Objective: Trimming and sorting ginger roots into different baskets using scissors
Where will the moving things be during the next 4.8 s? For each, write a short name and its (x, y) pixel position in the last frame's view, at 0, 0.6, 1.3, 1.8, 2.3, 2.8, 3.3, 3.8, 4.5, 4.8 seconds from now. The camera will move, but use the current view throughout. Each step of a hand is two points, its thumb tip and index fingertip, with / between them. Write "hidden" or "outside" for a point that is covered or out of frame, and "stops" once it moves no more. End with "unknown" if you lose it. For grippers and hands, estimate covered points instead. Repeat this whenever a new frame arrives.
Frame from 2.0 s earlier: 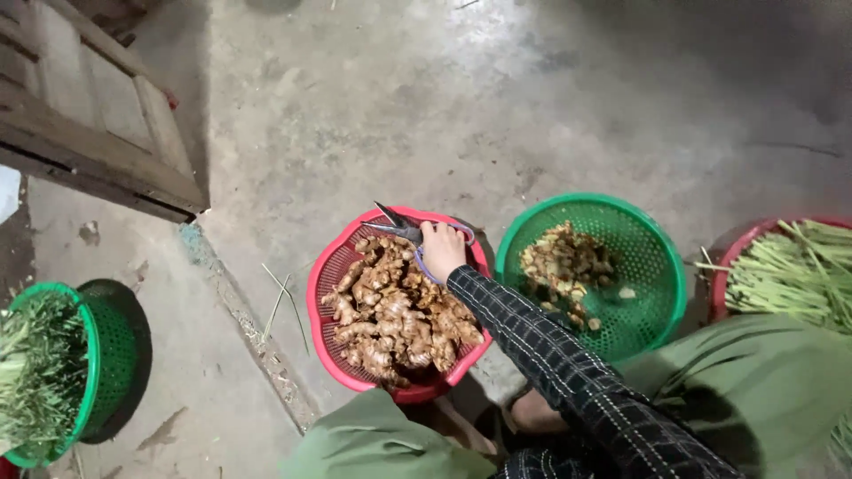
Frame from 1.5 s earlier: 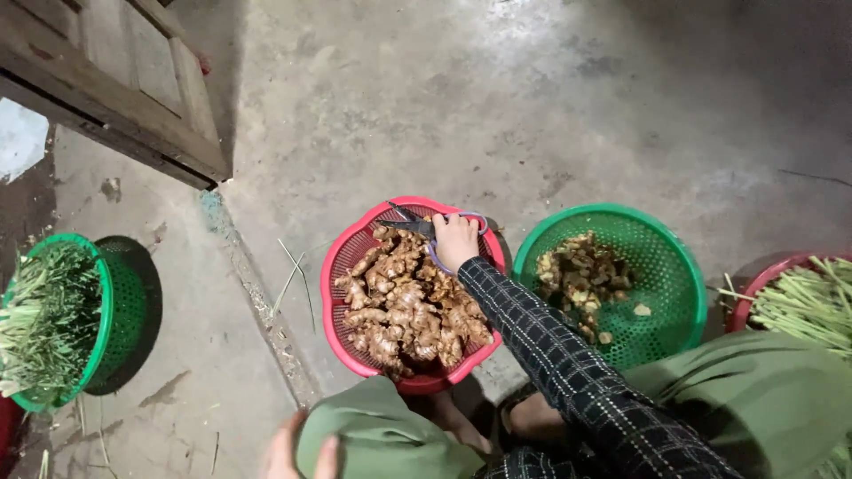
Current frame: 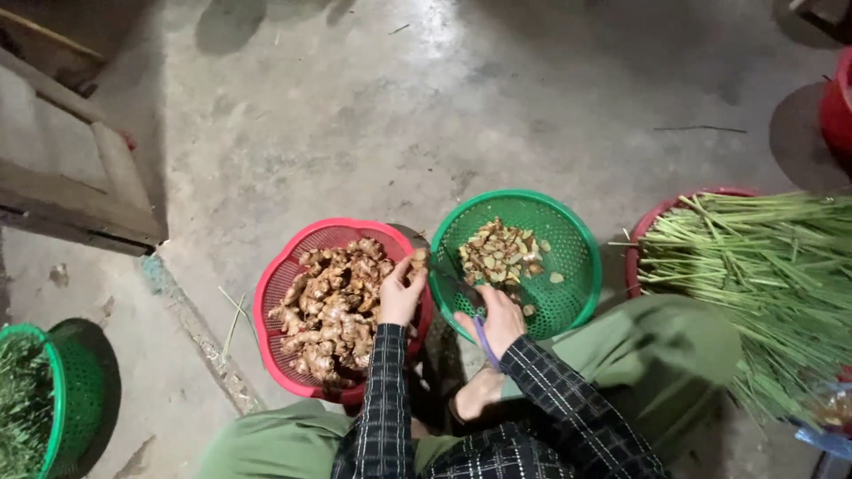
purple-handled scissors: (473, 299) (491, 304) (521, 290) (503, 306) (494, 313) (489, 312) (493, 328) (494, 307) (497, 317) (488, 314)
small brown ginger root: (417, 263) (459, 278) (465, 271) (466, 274) (463, 271) (462, 275) (429, 272) (454, 275) stops
left hand: (428, 272)/(413, 256) (459, 293)/(454, 270) (455, 271)/(463, 256) (464, 269)/(459, 269) (467, 263)/(458, 273) (472, 271)/(460, 280) (437, 260)/(436, 267) (446, 271)/(452, 270) (443, 256)/(440, 265) (433, 254)/(434, 260)
right hand: (456, 316)/(476, 291) (477, 312)/(488, 309) (501, 303)/(514, 279) (484, 304)/(492, 310) (483, 314)/(488, 324) (479, 313)/(486, 324) (484, 327)/(490, 341) (475, 311)/(491, 302) (484, 323)/(495, 334) (471, 313)/(485, 315)

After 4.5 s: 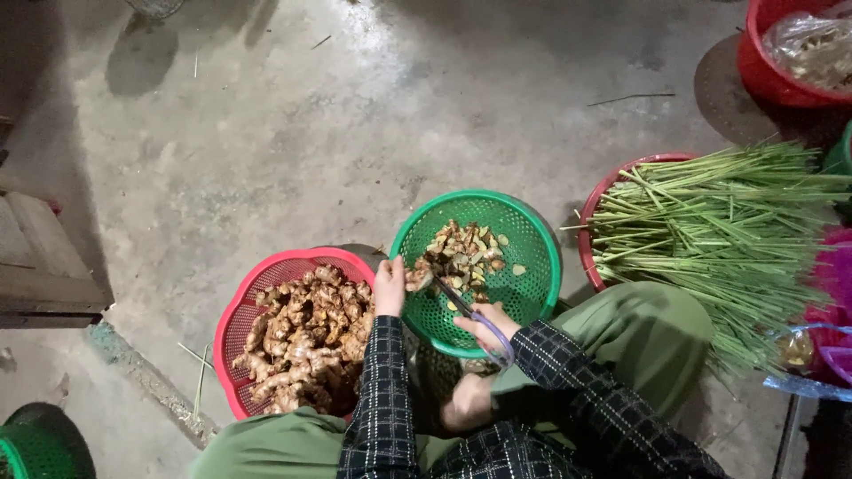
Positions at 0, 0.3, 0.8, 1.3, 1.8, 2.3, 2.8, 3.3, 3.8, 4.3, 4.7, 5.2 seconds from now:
purple-handled scissors: (469, 313) (459, 312) (463, 305) (466, 326) (455, 309) (455, 311) (451, 321) (451, 308) (448, 337) (451, 310) (454, 301) (456, 304)
small brown ginger root: (417, 275) (417, 273) (427, 274) (410, 283) (426, 273) (428, 274) (407, 269) (429, 267) (398, 269) (426, 267) stops
left hand: (405, 261)/(405, 271) (395, 261)/(398, 268) (410, 262)/(412, 265) (403, 268)/(405, 271) (406, 261)/(406, 264) (412, 265)/(409, 269) (385, 260)/(387, 265) (418, 264)/(415, 269) (387, 254)/(388, 259) (420, 267)/(416, 259) (434, 274)/(426, 268) (431, 275)/(426, 273)
right hand: (457, 320)/(469, 330) (441, 313)/(458, 312) (447, 312)/(455, 316) (455, 332)/(464, 342) (438, 309)/(452, 308) (442, 314)/(447, 324) (441, 320)/(446, 338) (437, 309)/(443, 321) (439, 342)/(451, 355) (430, 308)/(442, 310) (438, 296)/(445, 304) (444, 311)/(448, 319)

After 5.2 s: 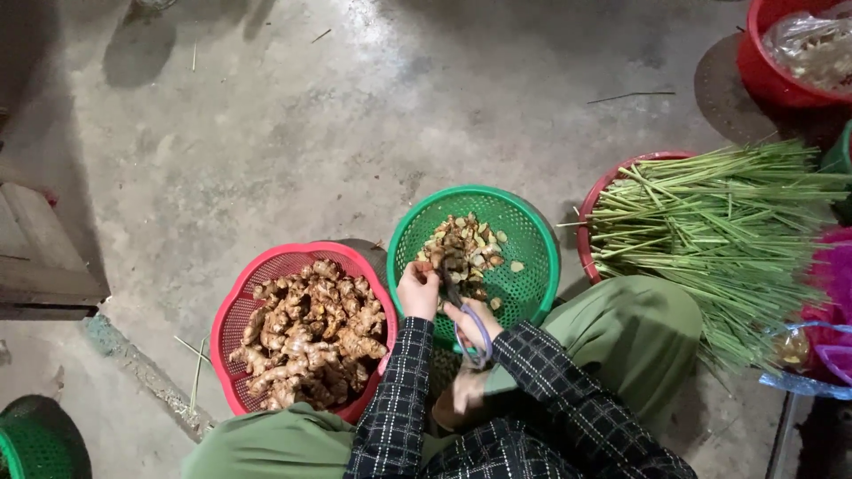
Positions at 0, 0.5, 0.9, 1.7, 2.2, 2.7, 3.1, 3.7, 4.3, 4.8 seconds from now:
purple-handled scissors: (457, 301) (504, 267) (493, 288) (466, 294) (471, 298) (468, 297) (465, 296) (478, 300) (466, 278) (407, 254)
small brown ginger root: (425, 267) (433, 273) (438, 278) (428, 264) (434, 265) (433, 263) (433, 269) (416, 255) (420, 271) hidden
left hand: (432, 271)/(427, 269) (422, 283)/(416, 270) (443, 280)/(437, 275) (444, 268)/(437, 263) (447, 267)/(440, 263) (449, 264)/(441, 269) (446, 267)/(439, 275) (414, 258)/(410, 254) (429, 272)/(424, 260) (362, 271)/(360, 265)
right hand: (445, 307)/(449, 315) (492, 263)/(481, 277) (468, 289)/(483, 287) (454, 299)/(459, 305) (459, 302)/(468, 313) (451, 300)/(461, 307) (453, 296)/(460, 320) (460, 304)/(466, 311) (455, 301)/(476, 273) (403, 272)/(419, 254)

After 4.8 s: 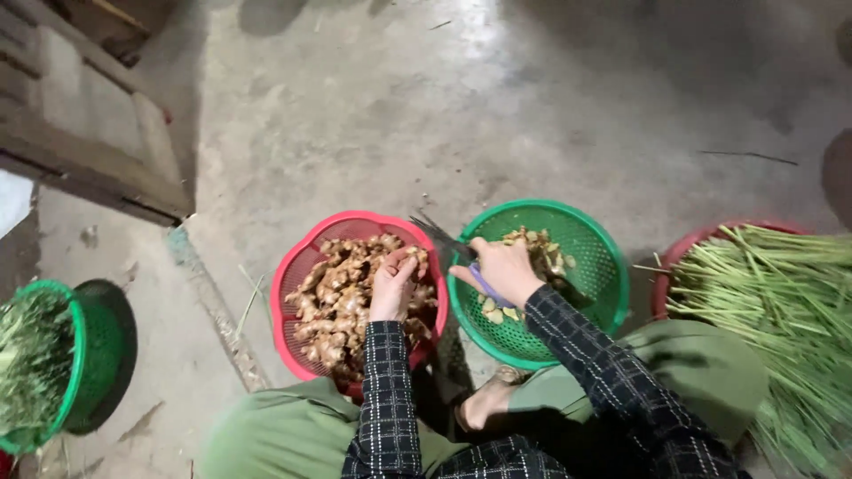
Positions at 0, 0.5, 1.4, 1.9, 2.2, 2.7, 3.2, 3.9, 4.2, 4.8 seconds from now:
purple-handled scissors: (466, 253) (508, 250) (451, 298) (464, 308) (497, 300) (517, 317) (520, 317) (513, 313) (513, 315) (500, 320)
large knobby ginger root: hidden hidden (346, 279) (415, 275) (468, 273) (493, 276) (482, 270) (493, 269) (499, 279) (472, 272)
left hand: (416, 258)/(414, 251) (346, 271)/(346, 284) (322, 280)/(304, 284) (392, 273)/(382, 279) (459, 268)/(434, 264) (482, 259)/(461, 261) (471, 243)/(478, 258) (479, 248)/(463, 243) (491, 255)/(471, 248) (458, 249)/(454, 253)
right hand: (458, 270)/(477, 256) (491, 265)/(507, 242) (438, 304)/(445, 307) (448, 310)/(452, 314) (487, 295)/(480, 310) (506, 316)/(508, 333) (504, 314)/(504, 324) (499, 304)/(503, 308) (501, 305)/(495, 323) (489, 317)/(488, 330)

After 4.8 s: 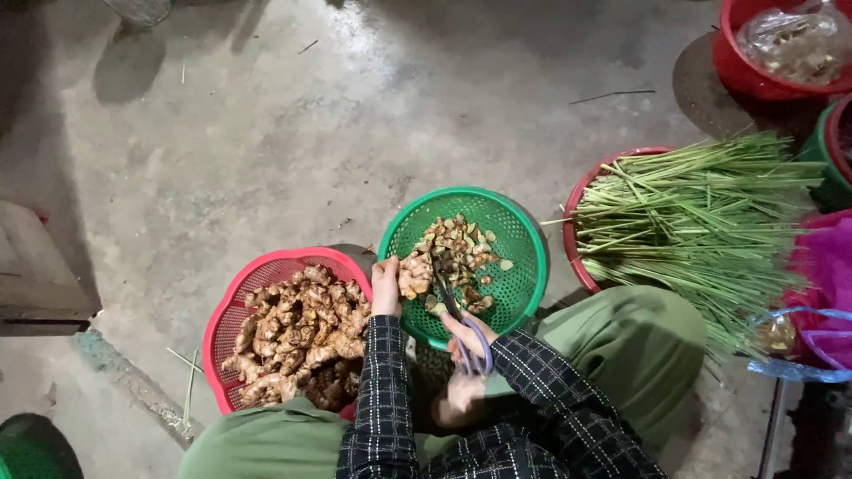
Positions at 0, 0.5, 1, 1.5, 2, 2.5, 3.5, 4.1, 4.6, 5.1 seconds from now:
purple-handled scissors: (454, 311) (459, 305) (453, 318) (454, 302) (481, 276) (488, 272) (486, 273) (509, 272) (503, 271) (514, 271)
large knobby ginger root: (415, 274) (435, 280) (413, 271) (422, 255) (438, 280) (448, 293) (456, 278) (459, 289) (461, 291) (443, 275)
left hand: (396, 256)/(394, 262) (425, 260)/(409, 259) (396, 254)/(391, 259) (404, 259)/(399, 258) (415, 265)/(409, 264) (445, 289)/(437, 281) (459, 278)/(450, 269) (432, 268)/(413, 250) (447, 278)/(442, 274) (437, 293)/(429, 276)
right hand: (441, 312)/(446, 325) (442, 304)/(444, 324) (444, 319)/(448, 336) (442, 298)/(449, 305) (460, 280)/(466, 277) (464, 282)/(474, 268) (462, 277)/(480, 267) (479, 274)/(492, 271) (473, 273)/(487, 271) (488, 276)/(498, 266)

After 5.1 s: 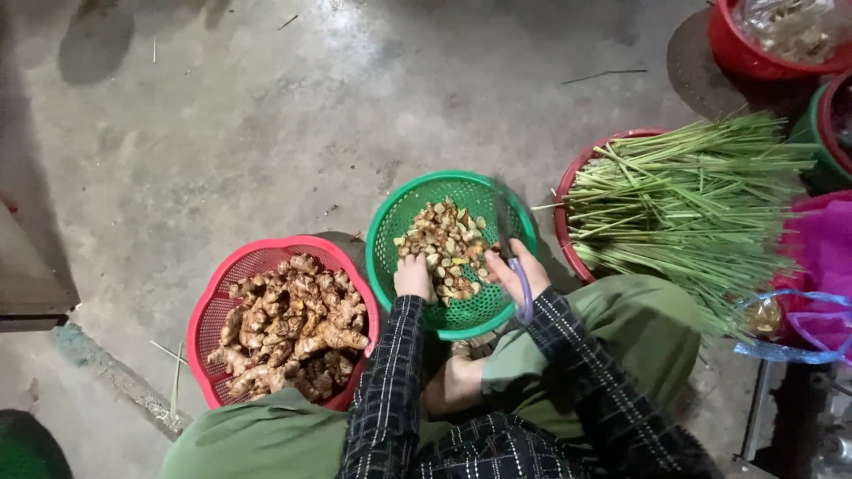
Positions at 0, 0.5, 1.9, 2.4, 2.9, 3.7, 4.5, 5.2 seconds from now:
purple-handled scissors: (509, 253) (464, 259) (451, 269) (451, 271) (451, 273) (447, 270) (447, 285) (448, 274)
large knobby ginger root: (436, 257) (419, 241) (414, 235) (424, 234) (423, 237) (419, 236) (423, 249) (421, 234)
left hand: (430, 275)/(421, 258) (426, 248)/(412, 238) (411, 233)/(401, 233) (420, 237)/(410, 238) (435, 242)/(417, 233) (425, 245)/(415, 240) (425, 256)/(416, 255) (414, 239)/(411, 240)
right hand: (482, 258)/(493, 248) (443, 267)/(452, 266) (437, 272)/(445, 280) (436, 269)/(445, 275) (438, 277)/(443, 292) (434, 271)/(445, 277) (438, 290)/(444, 304) (430, 278)/(443, 282)

